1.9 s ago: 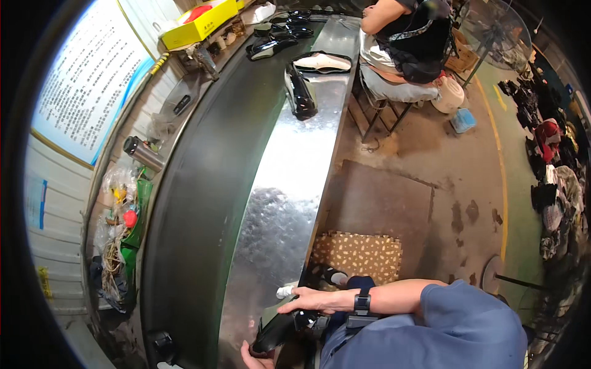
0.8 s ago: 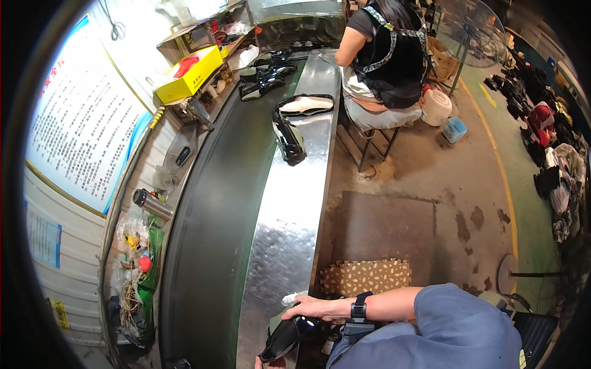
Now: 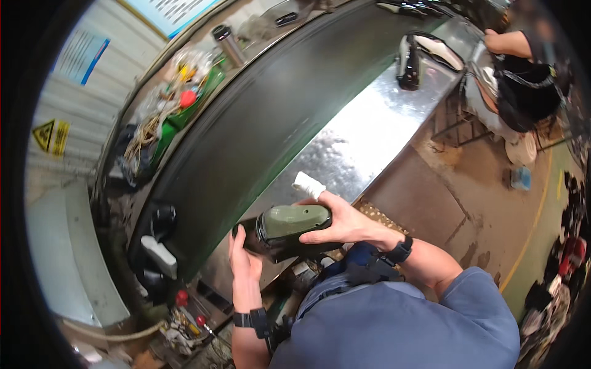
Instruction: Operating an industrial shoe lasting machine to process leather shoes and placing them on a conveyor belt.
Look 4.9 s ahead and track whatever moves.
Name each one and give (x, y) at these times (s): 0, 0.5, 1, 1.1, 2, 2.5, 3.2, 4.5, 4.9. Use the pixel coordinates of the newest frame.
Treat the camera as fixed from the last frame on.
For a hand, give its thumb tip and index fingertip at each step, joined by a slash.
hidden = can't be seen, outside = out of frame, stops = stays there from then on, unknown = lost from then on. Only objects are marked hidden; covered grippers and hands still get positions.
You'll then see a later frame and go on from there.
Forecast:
glossy black shoe on green last: (282, 231) (272, 233) (327, 81) (334, 67) (358, 48) stops
black leather shoe upper: (163, 221) (163, 221) (163, 221) (163, 221) (163, 208) (226, 197) (267, 212) (240, 264) (252, 263)
green shoe last: (159, 256) (159, 256) (159, 256) (159, 256) (159, 256) (159, 256) (176, 241) hidden (292, 270)
left hand: (240, 228)/(241, 218) (229, 229)/(229, 220) (231, 274)/(236, 268) (232, 283)/(237, 277) (176, 214)/(160, 211) (181, 208)/(173, 204) (193, 258)/(173, 243) (238, 223)/(244, 223) (237, 225)/(242, 228)
right hand: (307, 240)/(300, 199) (298, 238)/(292, 205) (334, 75)/(335, 81) (323, 87)/(328, 89) (288, 228)/(292, 219) (258, 198)/(284, 185) (303, 202)/(309, 194) (315, 280)/(302, 275) (312, 278)/(300, 237)

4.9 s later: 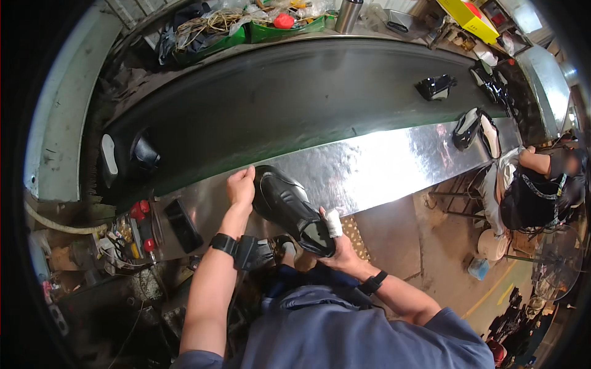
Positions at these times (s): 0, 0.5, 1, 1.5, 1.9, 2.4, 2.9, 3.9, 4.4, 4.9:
black leather shoe upper: (290, 208) (291, 213) (257, 274) outside outside outside outside outside stops
green shoe last: (314, 236) (314, 240) (300, 316) outside outside outside stops
left hand: (252, 163)/(252, 169) (270, 176)/(256, 178) (212, 239)/(209, 240) outside outside outside stops
right hand: (309, 253)/(322, 209) (314, 254)/(313, 221) (271, 240)/(276, 230) outside outside outside outside stops

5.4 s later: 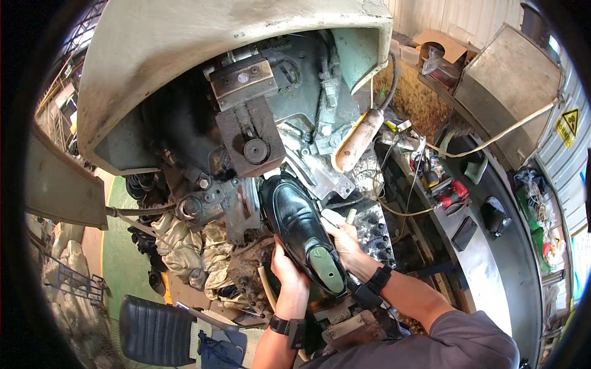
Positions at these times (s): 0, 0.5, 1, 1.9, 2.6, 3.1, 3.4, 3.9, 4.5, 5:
black leather shoe upper: (300, 231) (299, 232) (301, 232) (301, 232) (301, 234) (295, 232) (296, 233) (301, 234) (307, 234) (310, 243)
green shoe last: (325, 268) (323, 271) (325, 271) (325, 271) (317, 258) (309, 256) (307, 257) (309, 259) (318, 261) (323, 267)
left hand: (276, 236)/(289, 229) (271, 236)/(284, 232) (248, 270)/(252, 269) (263, 313)/(260, 311) (338, 258)/(288, 235) (326, 260)/(283, 237) (326, 262)/(283, 238) (326, 265)/(293, 237) (332, 265)/(314, 236) (327, 268)/(300, 241)
right hand: (322, 220)/(320, 216) (319, 216)/(315, 213) (356, 218)/(356, 215) (381, 237)/(377, 235) (359, 252)/(368, 248) (357, 253)/(361, 250) (354, 253)/(360, 251) (354, 253)/(360, 252) (356, 252)/(363, 250) (365, 247)/(373, 246)

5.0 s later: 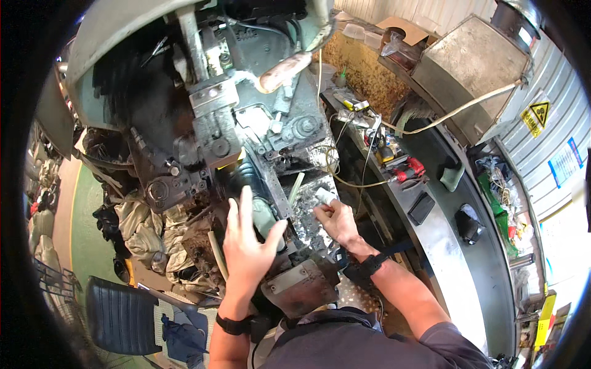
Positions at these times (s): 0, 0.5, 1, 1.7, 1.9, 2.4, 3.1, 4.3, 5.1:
black leather shoe upper: (252, 194) (247, 191) (315, 286) (490, 302) (493, 310) (500, 323) stops
green shoe last: (265, 220) (266, 212) (362, 331) hidden hidden hidden hidden hidden hidden
black leather shoe upper: (468, 223) (468, 223) (468, 223) (468, 223) (468, 223) (470, 237) (469, 300) (467, 284) (445, 281)
green shoe last: (452, 176) (452, 176) (452, 176) (452, 176) (452, 176) (452, 176) (457, 191) (467, 261) (455, 287)
left hand: (270, 223)/(242, 191) (218, 231)/(220, 221) (304, 260)/(281, 232) (406, 271)/(402, 265) (395, 270)/(389, 262) (402, 248)/(400, 241) (452, 210)/(449, 187) (470, 247)/(464, 254) (448, 254)/(439, 252)
right hand: (313, 210)/(322, 211) (261, 230)/(278, 195) (350, 329)/(363, 290) (489, 310)/(484, 308) (486, 308)/(481, 309) (470, 253)/(470, 256) (455, 328)/(453, 329) (473, 306)/(474, 302) (433, 310)/(457, 297)

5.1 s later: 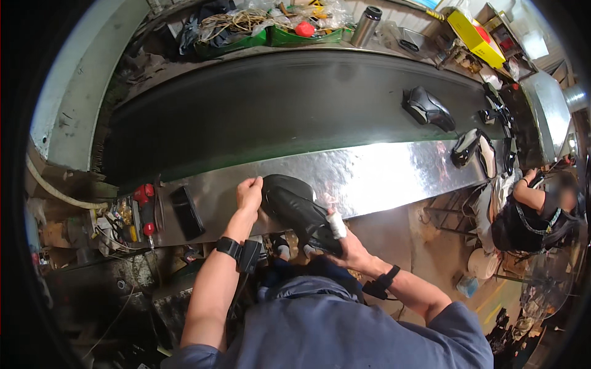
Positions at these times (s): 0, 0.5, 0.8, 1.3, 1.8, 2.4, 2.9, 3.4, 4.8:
black leather shoe upper: (297, 210) (299, 214) (289, 216) (231, 297) outside (179, 363) (184, 361) (187, 356) (183, 333)
green shoe last: (310, 219) (327, 240) (322, 243) (281, 337) outside outside outside outside (219, 326)
left hand: (266, 175)/(262, 180) (283, 180)/(268, 182) (261, 184)/(256, 187) (169, 314)/(164, 310) outside outside outside outside (268, 368)/(268, 366)
right hand: (325, 253)/(329, 211) (333, 256)/(321, 219) (329, 259)/(316, 215) (220, 306)/(208, 283) outside outside outside outside (220, 280)/(219, 272)

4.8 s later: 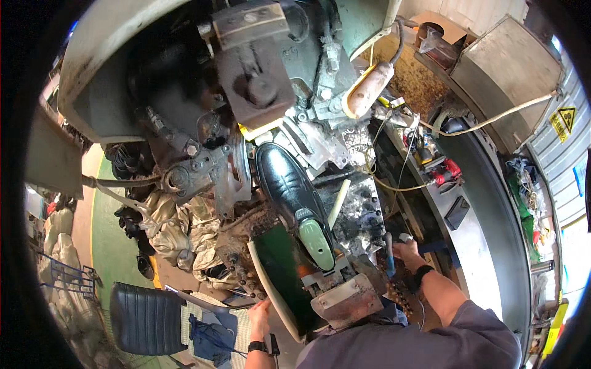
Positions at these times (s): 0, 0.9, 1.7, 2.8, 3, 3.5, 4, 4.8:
black leather shoe upper: (291, 198) (283, 200) (306, 219) (306, 219) (306, 219) (306, 219) (299, 195) (445, 272)
green shoe last: (316, 244) (299, 229) (315, 246) (315, 246) (315, 246) (315, 246) (321, 226) (468, 313)
left hand: (265, 301)/(266, 301) (324, 236)/(273, 209) (277, 207)/(289, 197) (260, 212)/(281, 202) (272, 214)/(290, 203) (270, 232)/(284, 210) (272, 223)/(265, 209) (438, 232)/(428, 223)
right hand: (392, 244)/(396, 242) (352, 218)/(354, 215) (352, 215)/(356, 214) (356, 214)/(360, 212) (357, 215)/(359, 205) (316, 260)/(326, 203) (313, 254)/(326, 209) (438, 325)/(473, 291)

